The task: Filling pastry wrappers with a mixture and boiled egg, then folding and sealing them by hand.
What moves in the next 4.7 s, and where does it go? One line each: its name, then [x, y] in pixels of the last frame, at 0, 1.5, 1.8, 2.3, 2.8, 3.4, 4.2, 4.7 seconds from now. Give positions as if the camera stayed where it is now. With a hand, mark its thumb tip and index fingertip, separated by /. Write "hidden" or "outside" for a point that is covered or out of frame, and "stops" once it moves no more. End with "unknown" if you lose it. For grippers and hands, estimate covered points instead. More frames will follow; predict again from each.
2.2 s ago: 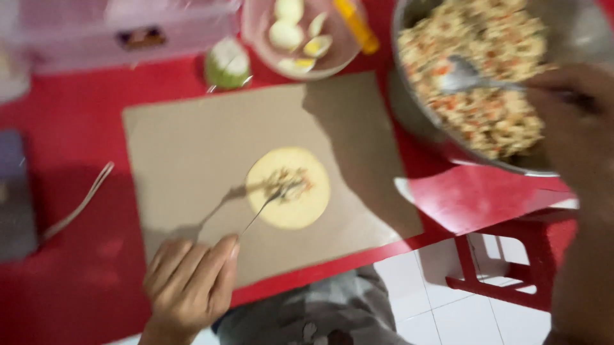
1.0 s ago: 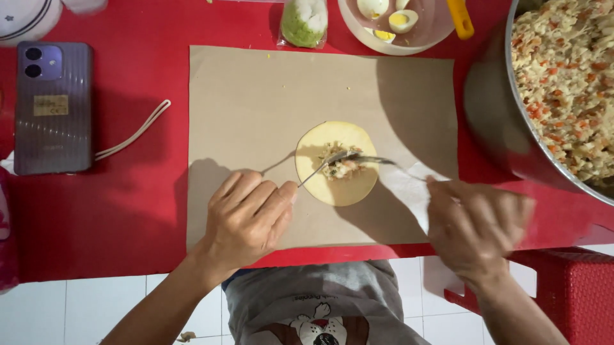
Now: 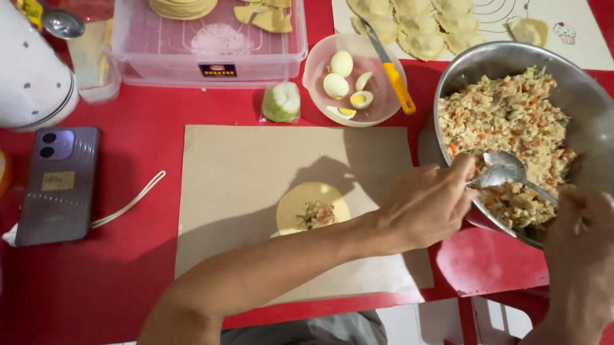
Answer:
long metal spoon: [528, 183] [503, 165] stops
yellow-handled knife: [390, 69] [390, 69] [390, 69] [390, 69] [390, 69] [390, 69] [391, 69] [349, 218]
boiled egg wedge: [342, 112] [342, 112] [352, 96] [342, 96] [326, 138] [323, 155] [297, 197] [292, 198]
left hand: [476, 192]/[471, 187] [337, 109]/[336, 103] [335, 102]/[333, 103] [330, 101]/[329, 101] [322, 137]/[324, 134] [320, 152]/[322, 146] [290, 196]/[301, 182] [284, 197]/[291, 177]
right hand: [578, 197]/[567, 193] [353, 109]/[359, 93] [361, 100]/[361, 76] [346, 103]/[343, 78] [348, 137]/[326, 118] [368, 113]/[353, 92] [378, 76]/[396, 61] [366, 232]/[349, 205]

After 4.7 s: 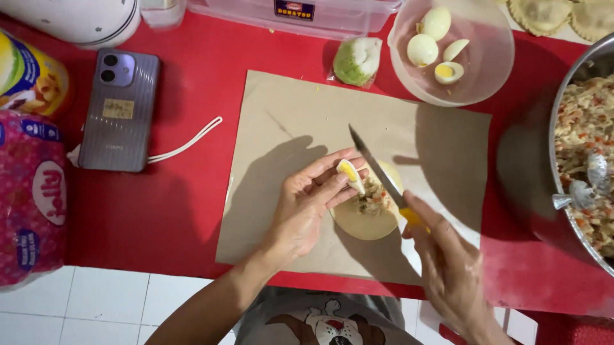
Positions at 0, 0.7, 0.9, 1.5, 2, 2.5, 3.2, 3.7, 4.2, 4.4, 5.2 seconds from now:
yellow-handled knife: [403, 206] [390, 218] [390, 220] [389, 222] [389, 222] [386, 222] [384, 218] [382, 217] [382, 217] [384, 229] [402, 210]
boiled egg wedge: [351, 175] [351, 178] [352, 178] [355, 181] [356, 182] [356, 184] [356, 184] [357, 185] [355, 187] [353, 204] [361, 208]
left hand: [345, 174]/[352, 150] [348, 177]/[355, 153] [349, 178]/[355, 153] [352, 182]/[357, 158] [353, 183]/[359, 160] [353, 184]/[359, 161] [355, 185]/[359, 162] [358, 187]/[361, 162] [354, 189]/[357, 164] [354, 207]/[356, 178] [362, 207]/[363, 185]
right hand: [426, 229]/[417, 197] [407, 247]/[398, 219] [410, 250]/[398, 222] [409, 252]/[400, 225] [411, 253]/[399, 226] [411, 253]/[397, 226] [410, 248]/[397, 224] [412, 246]/[392, 223] [422, 251]/[394, 226] [421, 255]/[398, 232] [450, 224]/[419, 212]

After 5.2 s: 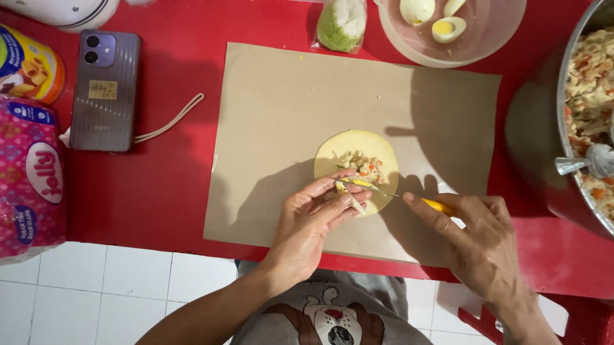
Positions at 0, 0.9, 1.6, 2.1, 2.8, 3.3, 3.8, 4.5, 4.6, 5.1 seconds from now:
yellow-handled knife: [403, 197] [413, 194] [415, 199] [451, 122] outside outside stops
boiled egg wedge: [349, 196] [333, 204] [348, 202] [339, 208] [414, 40] [442, 30] [439, 60] [435, 55] stops
boiled egg slice: [359, 182] [365, 167] [366, 170] [370, 175] stops
left hand: [349, 195]/[353, 172] [337, 204]/[341, 181] [356, 198]/[360, 181] [343, 205]/[348, 185] [429, 43]/[440, 20] [448, 44]/[462, 32] [430, 69]/[449, 61] [392, 90]/[389, 109] [373, 121]/[373, 126] [355, 144]/[362, 135]
right hand: [452, 213]/[415, 200] [437, 204]/[415, 180] [432, 206]/[409, 183] [465, 145]/[461, 116] outside [460, 97]/[463, 61] [449, 109]/[447, 81] [397, 148]/[389, 137] [391, 152]/[389, 139] [385, 153]/[378, 139]

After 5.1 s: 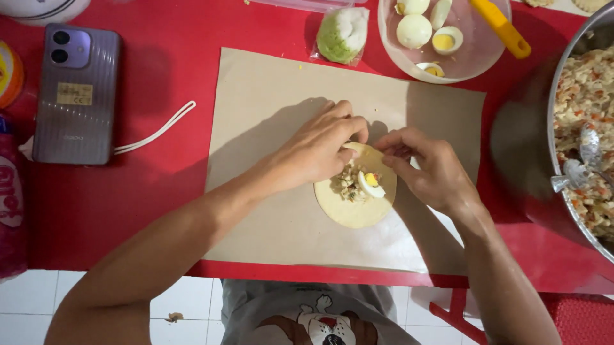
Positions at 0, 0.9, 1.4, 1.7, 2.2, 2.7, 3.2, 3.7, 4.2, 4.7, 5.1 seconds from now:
boiled egg slice: [370, 185] [368, 185] [355, 184] [354, 186] [365, 187] [367, 184] [368, 184] hidden hidden hidden hidden
left hand: [355, 154]/[361, 145] [366, 163]/[367, 163] [367, 164]/[368, 165] [368, 167]/[371, 167] [367, 191]/[371, 167] [364, 191]/[365, 166] [358, 187]/[367, 169] [364, 188]/[374, 173] [367, 199]/[371, 180] [367, 192]/[372, 177] [362, 197]/[372, 179]
right hand: [384, 164]/[378, 149] [373, 200]/[377, 180] [374, 200]/[358, 186] [376, 200]/[354, 186] [357, 232]/[358, 227] [371, 223]/[367, 214] [371, 224]/[362, 213] [371, 192]/[374, 188] [373, 183]/[378, 172] [373, 183]/[375, 179] [372, 193]/[372, 192]

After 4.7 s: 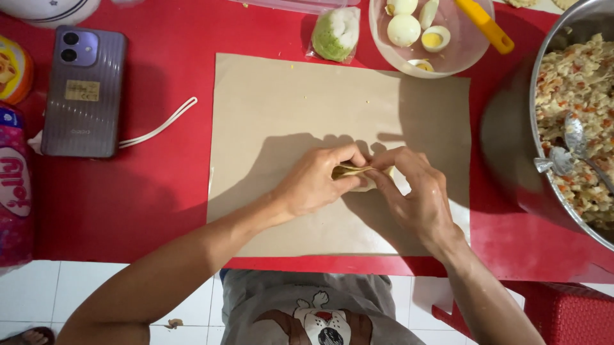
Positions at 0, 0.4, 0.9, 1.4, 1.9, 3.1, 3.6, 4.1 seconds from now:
left hand: [363, 184]/[367, 168] [358, 188]/[367, 170] [357, 188]/[364, 177] [357, 191]/[365, 179] [366, 197]/[361, 185] [350, 201]/[358, 135] [365, 176]/[363, 160] [364, 175]/[361, 166]
right hand: [368, 174]/[370, 170] [367, 183]/[367, 182] [369, 183]/[367, 179] [370, 182]/[366, 179] [371, 184]/[368, 184] [394, 168]/[395, 161] [396, 174]/[390, 160] [375, 179]/[379, 171]

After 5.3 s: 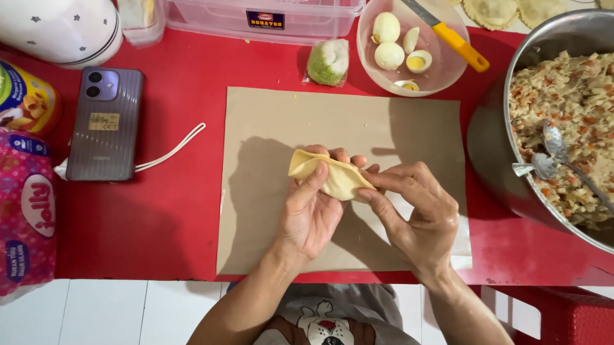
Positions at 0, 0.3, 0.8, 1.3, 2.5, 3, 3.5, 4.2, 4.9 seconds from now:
left hand: [325, 166]/[324, 155] [320, 166]/[321, 156] [314, 160]/[320, 149] [318, 161]/[322, 148] [313, 168]/[337, 165] [301, 166]/[326, 171] [295, 165]/[321, 169] [349, 200]/[341, 208] [347, 194]/[351, 166]
right hand: [359, 191]/[366, 176] [351, 203]/[363, 176] [337, 200]/[359, 164] [357, 186]/[362, 182] [333, 180]/[331, 168] [316, 183]/[319, 174] [313, 178]/[312, 171] [326, 175]/[318, 170] [340, 184]/[333, 166]

